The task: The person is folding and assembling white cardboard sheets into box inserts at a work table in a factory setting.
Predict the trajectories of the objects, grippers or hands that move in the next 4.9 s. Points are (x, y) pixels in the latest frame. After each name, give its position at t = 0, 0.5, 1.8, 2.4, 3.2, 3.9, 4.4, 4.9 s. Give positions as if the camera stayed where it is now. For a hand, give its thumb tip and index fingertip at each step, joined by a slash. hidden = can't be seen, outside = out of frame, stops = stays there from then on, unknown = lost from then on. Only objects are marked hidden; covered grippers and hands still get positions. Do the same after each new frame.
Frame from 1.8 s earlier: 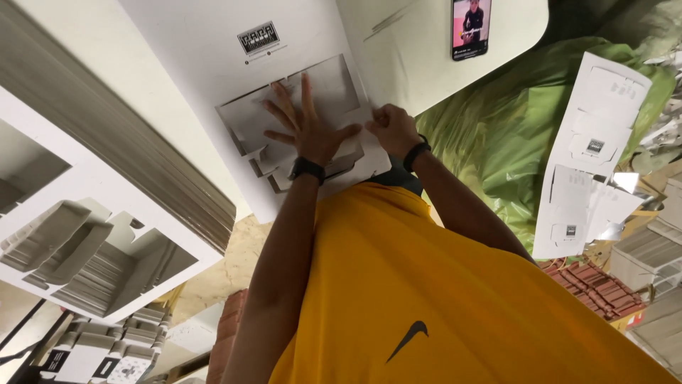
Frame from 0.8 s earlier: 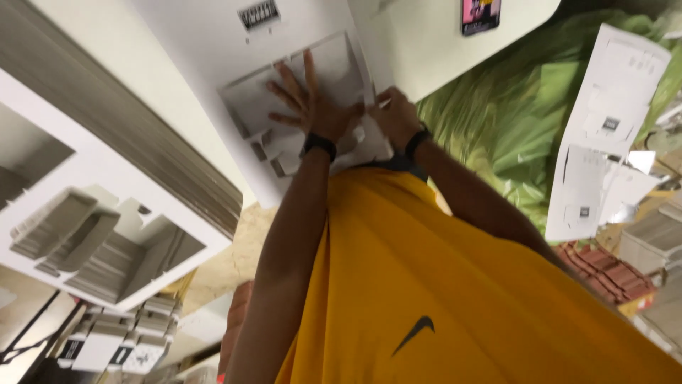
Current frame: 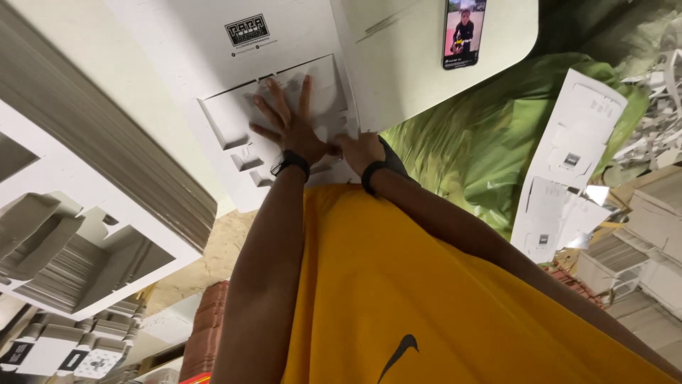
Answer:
stack of white die-cut cardboard sheets: (258, 58) (262, 63) (259, 66) (254, 49) (248, 65) (267, 77) (256, 55) (260, 51)
bunch of white box blanks with logo: (282, 123) (282, 123) (282, 123) (282, 123) (280, 119) (352, 154) outside hidden
left hand: (334, 154)/(307, 79) (340, 153)/(309, 80) (337, 127)/(284, 80) (330, 122)/(286, 74) (305, 187)/(303, 164) (284, 175)/(272, 153) (296, 188)/(299, 167) (306, 188)/(302, 168)
right hand: (334, 140)/(346, 152) (340, 138)/(339, 151) (332, 121)/(353, 130) (331, 112)/(343, 126) (358, 146)/(353, 149) (392, 168)/(392, 154) outside outside

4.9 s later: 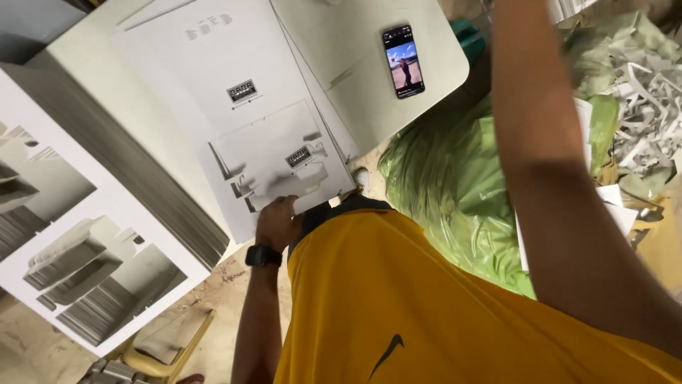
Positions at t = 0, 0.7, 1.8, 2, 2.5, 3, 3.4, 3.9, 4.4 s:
stack of white die-cut cardboard sheets: (254, 113) (329, 174) (307, 179) (272, 149) (227, 165) (249, 175) (248, 155) (237, 156) (273, 120)
left hand: (301, 216)/(296, 201) (298, 155)/(298, 107) outside/(267, 338) (57, 368)/(152, 279) (324, 167)/(283, 135) (304, 169)/(285, 156) (291, 172)/(277, 158) (288, 162)/(277, 153) (256, 141)/(241, 127)
right hand: (458, 1)/(464, 5) (393, 188)/(391, 176) (403, 167)/(403, 144) (427, 149)/(435, 136) (380, 176)/(387, 172) (321, 178)/(323, 163) (402, 170)/(420, 137) (395, 166)/(408, 156) (389, 143)/(399, 134)

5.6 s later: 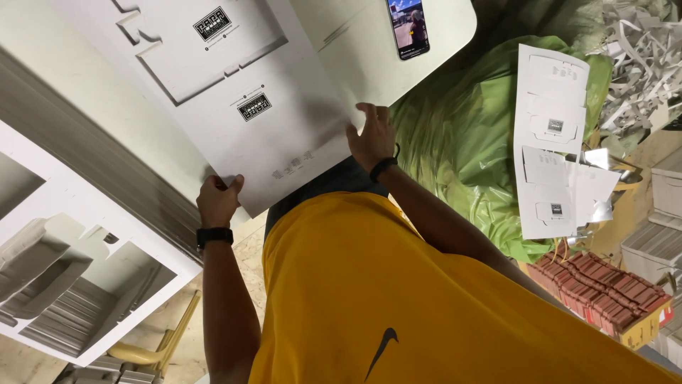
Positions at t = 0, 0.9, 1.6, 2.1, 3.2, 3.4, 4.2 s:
left hand: (242, 176)/(229, 186) (238, 171)/(228, 178) (251, 193)/(239, 206) (248, 195)/(247, 207) (251, 211)/(264, 198) (242, 200)/(251, 198) (323, 158)/(297, 112)
right hand: (345, 130)/(354, 112) (237, 184)/(262, 184) (238, 178)/(256, 179) (239, 177)/(257, 181) (282, 171)/(299, 166) (280, 148)/(293, 151) (346, 138)/(344, 160)

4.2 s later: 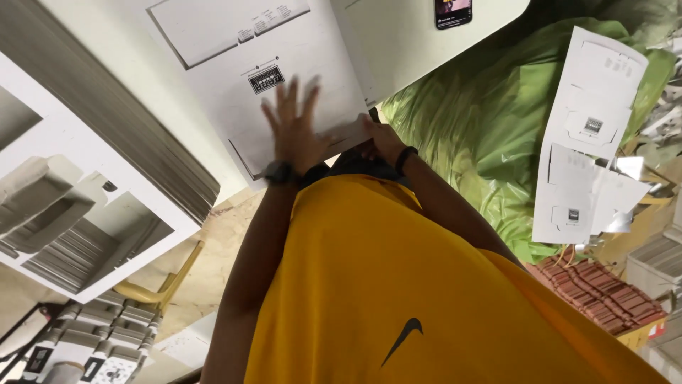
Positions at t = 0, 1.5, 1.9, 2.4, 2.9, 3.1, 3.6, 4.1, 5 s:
left hand: (337, 135)/(315, 83) (216, 109)/(197, 111) (230, 99)/(218, 101) (222, 100)/(214, 103) (243, 69)/(229, 33) (265, 63)/(249, 42) (264, 73)/(256, 58) (263, 77)/(256, 59) (243, 98)/(231, 70)
right hand: (364, 116)/(359, 138) (344, 134)/(365, 124) (351, 116)/(358, 96) (261, 100)/(268, 118) (271, 72)/(270, 98) (281, 70)/(279, 95) (282, 72)/(281, 95) (266, 65)/(276, 89) (260, 67)/(276, 89)

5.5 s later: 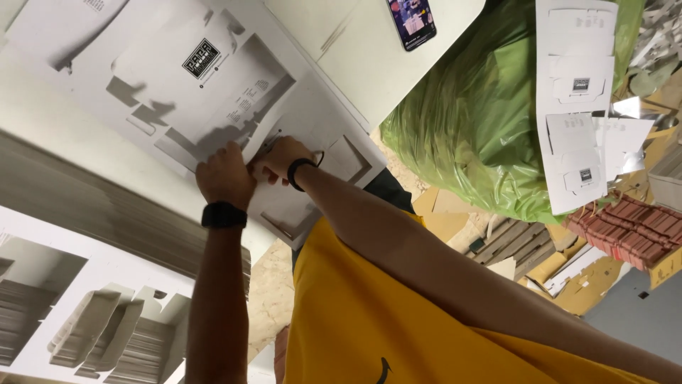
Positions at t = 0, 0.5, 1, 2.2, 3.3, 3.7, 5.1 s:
stack of white die-cut cardboard sheets: (247, 137) (247, 136) (254, 130) (263, 134) (265, 125) (259, 128) (256, 133)
left hand: (252, 165)/(237, 159) (233, 172)/(226, 152) (251, 190)/(225, 187) (260, 199)/(252, 201) (278, 199)/(263, 201) (262, 189)/(250, 197) (305, 120)/(234, 141)
right hand: (256, 161)/(262, 173) (249, 161)/(260, 169) (256, 165)/(267, 175) (259, 208)/(285, 208) (272, 185)/(284, 188) (287, 194)/(303, 197) (316, 109)/(339, 104)

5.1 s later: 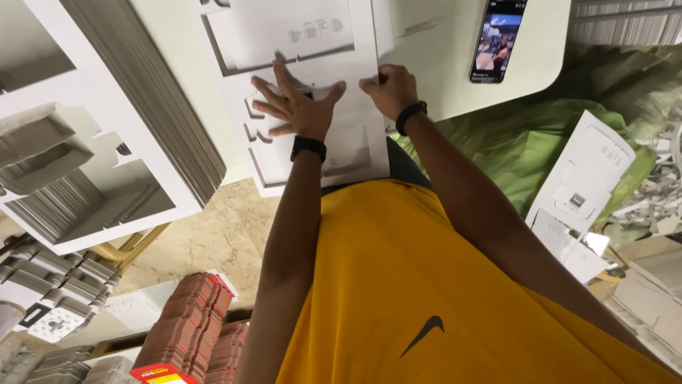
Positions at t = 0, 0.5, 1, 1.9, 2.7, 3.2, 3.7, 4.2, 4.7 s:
left hand: (345, 89)/(271, 65) (347, 91)/(268, 65) (341, 96)/(265, 65) (360, 110)/(286, 67) (357, 110)/(278, 64) (355, 102)/(278, 63) (341, 116)/(279, 62) (352, 106)/(285, 58) (341, 92)/(274, 66)
right hand: (361, 84)/(384, 92) (358, 86)/(376, 99) (343, 82)/(367, 99) (370, 108)/(378, 109) (367, 111)/(376, 108) (358, 114)/(375, 119) (346, 134)/(360, 135) (365, 93)/(359, 113) (355, 101)/(367, 101)

